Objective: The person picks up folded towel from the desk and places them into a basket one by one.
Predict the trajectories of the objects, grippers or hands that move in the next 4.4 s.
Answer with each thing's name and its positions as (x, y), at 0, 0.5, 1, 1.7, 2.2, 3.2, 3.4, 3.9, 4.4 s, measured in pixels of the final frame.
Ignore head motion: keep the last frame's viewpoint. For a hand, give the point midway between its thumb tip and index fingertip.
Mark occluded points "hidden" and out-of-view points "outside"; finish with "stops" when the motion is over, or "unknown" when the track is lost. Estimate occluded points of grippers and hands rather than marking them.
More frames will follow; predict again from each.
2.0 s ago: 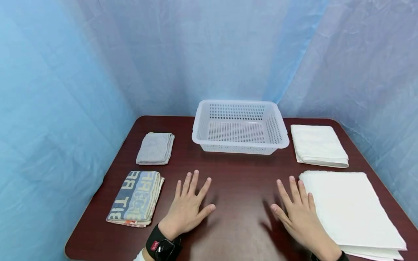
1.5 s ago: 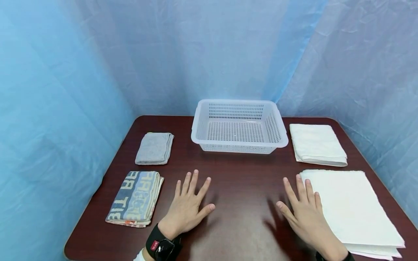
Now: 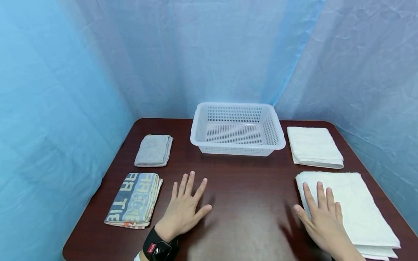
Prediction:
right hand: (301, 194) (307, 194) (312, 193) (323, 191) (330, 191) (348, 194) (352, 195) (361, 197) (367, 200)

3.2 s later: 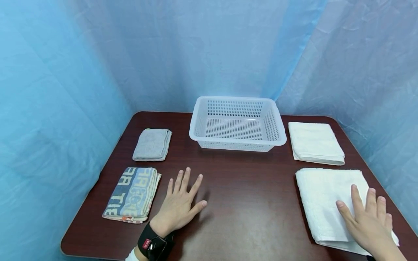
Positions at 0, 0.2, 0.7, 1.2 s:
right hand: (349, 192) (352, 193) (361, 196) (367, 198)

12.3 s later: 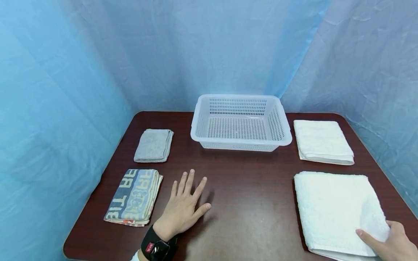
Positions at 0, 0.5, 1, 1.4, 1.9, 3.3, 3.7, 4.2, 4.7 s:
large folded white towel: hidden (338, 212) (333, 210) (331, 210) (327, 210) (316, 207) (312, 207) (308, 206) (305, 205)

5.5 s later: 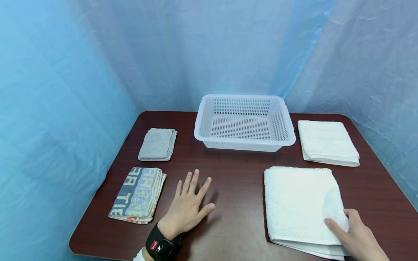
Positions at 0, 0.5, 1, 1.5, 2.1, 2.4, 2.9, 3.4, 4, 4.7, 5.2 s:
large folded white towel: (303, 206) (299, 206) (296, 206) (293, 205) (290, 206) (289, 205) (287, 205) (283, 205) (279, 206) (274, 205) (272, 206)
right hand: (335, 217) (329, 216) (327, 215) (323, 215) (321, 213) (319, 213) (316, 212) (313, 213) (309, 211) (303, 211) (300, 212)

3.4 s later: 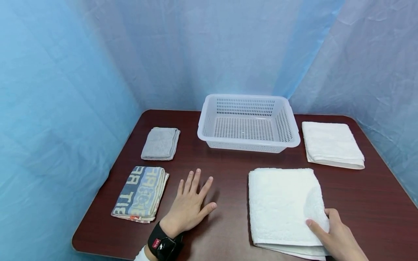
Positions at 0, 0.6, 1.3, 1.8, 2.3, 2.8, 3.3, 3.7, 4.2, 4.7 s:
large folded white towel: (286, 207) (282, 208) (277, 207) (275, 208) (275, 208) (271, 207) (268, 208) (266, 207) (265, 207) (263, 208)
right hand: (316, 216) (313, 214) (306, 214) (303, 215) (302, 215) (299, 216) (296, 216) (294, 216) stops

